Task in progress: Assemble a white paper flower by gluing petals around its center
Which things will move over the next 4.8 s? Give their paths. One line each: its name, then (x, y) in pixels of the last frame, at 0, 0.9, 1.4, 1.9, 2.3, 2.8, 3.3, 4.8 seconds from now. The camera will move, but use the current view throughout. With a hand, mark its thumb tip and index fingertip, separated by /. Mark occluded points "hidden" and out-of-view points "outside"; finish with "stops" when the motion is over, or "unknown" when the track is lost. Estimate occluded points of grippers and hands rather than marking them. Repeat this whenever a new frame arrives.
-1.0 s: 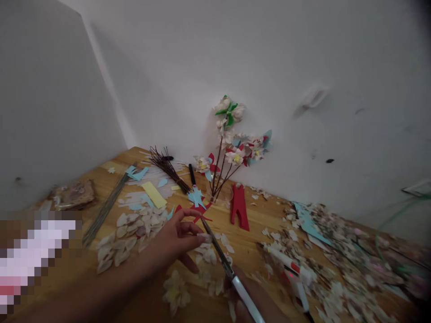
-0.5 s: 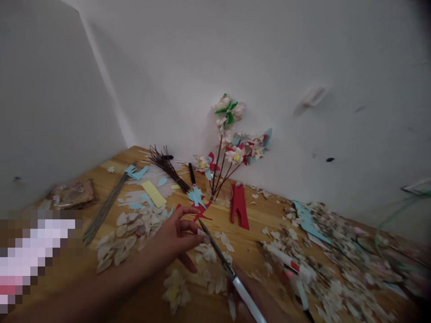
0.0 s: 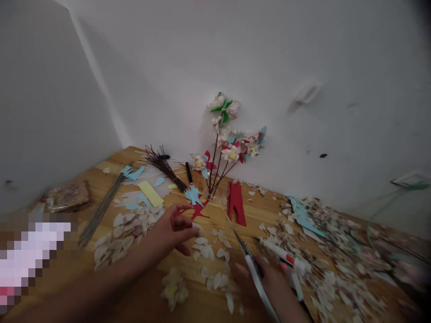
silver scissors: (247, 256) (252, 265) (248, 267) stops
white hot glue gun: (287, 258) (287, 258) (287, 259) (298, 254) (274, 272) (264, 287) (263, 287) (264, 291)
white petal: (197, 230) (195, 236) (197, 245) (203, 248) (205, 252) stops
left hand: (201, 227)/(193, 209) (200, 229)/(192, 219) (204, 240)/(194, 227) (207, 249)/(202, 231) (210, 251)/(201, 234) (209, 250)/(200, 231) (210, 255)/(201, 231) (209, 254)/(199, 229)
right hand: (242, 266)/(244, 268) (250, 276)/(255, 270) (287, 272)/(300, 275) (283, 254)/(283, 256) (253, 272)/(250, 289) (248, 288)/(238, 283) (242, 290)/(235, 283) (246, 293)/(233, 277)

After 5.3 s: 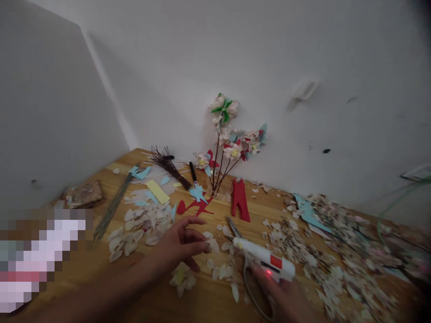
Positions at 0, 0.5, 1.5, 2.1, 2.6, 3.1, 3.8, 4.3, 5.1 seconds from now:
white hot glue gun: (267, 259) (282, 254) stops
white paper flower with yellow center: (182, 279) (182, 279) (178, 276) (221, 264) (222, 262) (221, 263) (218, 264) (214, 266) (215, 272)
white petal: (209, 242) (181, 233) (176, 235) (181, 241) (182, 246) (184, 249) (184, 251) (190, 241) (201, 253)
left hand: (210, 243)/(203, 222) (180, 231)/(177, 217) (175, 236)/(174, 220) (181, 239)/(178, 226) (183, 244)/(180, 230) (184, 247)/(181, 233) (185, 248)/(182, 234) (189, 241)/(189, 228) (199, 251)/(200, 239)
right hand: (254, 262)/(250, 260) (271, 259)/(271, 255) (190, 282)/(183, 252) (229, 275)/(235, 244) (226, 269)/(236, 241) (220, 266)/(233, 239) (218, 265)/(231, 239) (213, 270)/(225, 240) (216, 274)/(226, 243)

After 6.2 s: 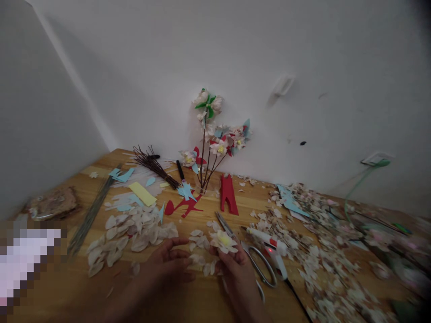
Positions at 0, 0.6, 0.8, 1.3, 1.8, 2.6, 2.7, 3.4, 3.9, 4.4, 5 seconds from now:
white paper flower with yellow center: (224, 241) (224, 241) (222, 242) (221, 243) (220, 246) (219, 250) (218, 250) (217, 251) (218, 249) (218, 249) (216, 247)
white petal: (195, 259) (209, 251) (209, 251) (209, 251) hidden hidden hidden hidden hidden hidden hidden
left hand: (193, 258)/(188, 241) (208, 248)/(200, 239) (207, 247)/(201, 239) (209, 247)/(206, 242) (209, 246)/(204, 240) (202, 241)/(201, 233) (202, 241)/(201, 233) (202, 244)/(199, 232) (199, 245)/(203, 240) (201, 250)/(204, 237) (198, 255)/(199, 240)
right hand: (219, 250)/(223, 240) (220, 251)/(220, 242) (219, 252)/(222, 245) (217, 252)/(219, 244) (214, 255)/(221, 246) (217, 258)/(228, 239) (217, 260)/(228, 237) (219, 260)/(228, 234) (219, 259)/(231, 236) (221, 258)/(234, 230) (220, 254)/(231, 232)

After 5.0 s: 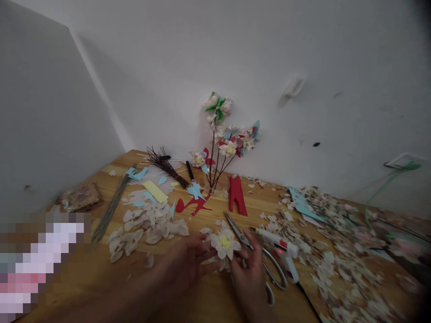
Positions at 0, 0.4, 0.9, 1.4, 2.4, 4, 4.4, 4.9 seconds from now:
white paper flower with yellow center: (225, 243) (226, 249) (223, 256) (222, 254) (210, 269) (189, 282) stops
left hand: (208, 249)/(210, 235) (207, 255)/(208, 232) (204, 263)/(207, 227) (195, 224)/(186, 196) (204, 247)/(200, 230) (197, 264)/(195, 243) (197, 261)/(196, 241) (197, 250)/(194, 234)
right hand: (229, 251)/(240, 231) (229, 257)/(240, 233) (224, 258)/(239, 236) (224, 258)/(239, 236) (208, 272)/(219, 240) (248, 248)/(254, 250) (233, 248)/(240, 251) (238, 246)/(239, 247)

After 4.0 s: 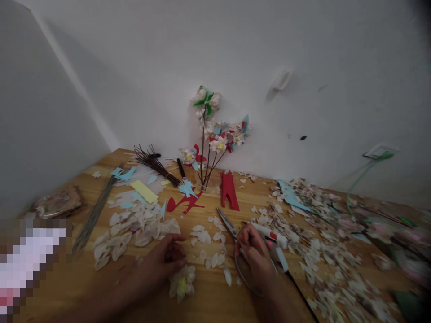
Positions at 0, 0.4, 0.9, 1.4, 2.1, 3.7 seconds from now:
white petal: hidden hidden hidden (208, 253) (198, 261) (194, 242)
left hand: (189, 264)/(186, 242) (189, 261)/(188, 240) (188, 249)/(185, 233) (209, 250)/(209, 252) (207, 265)/(203, 271) (193, 239)/(180, 235)
right hand: (239, 243)/(245, 245) (225, 244)/(232, 247) (230, 242)/(231, 243) (214, 262)/(207, 266) (199, 249)/(207, 244) (265, 248)/(268, 242)

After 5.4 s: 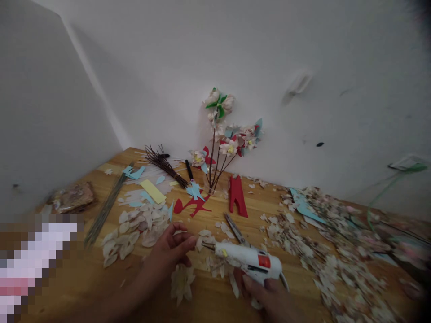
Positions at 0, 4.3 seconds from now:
white petal: (199, 243) (181, 232)
left hand: (198, 238)/(185, 232) (181, 231)/(173, 224)

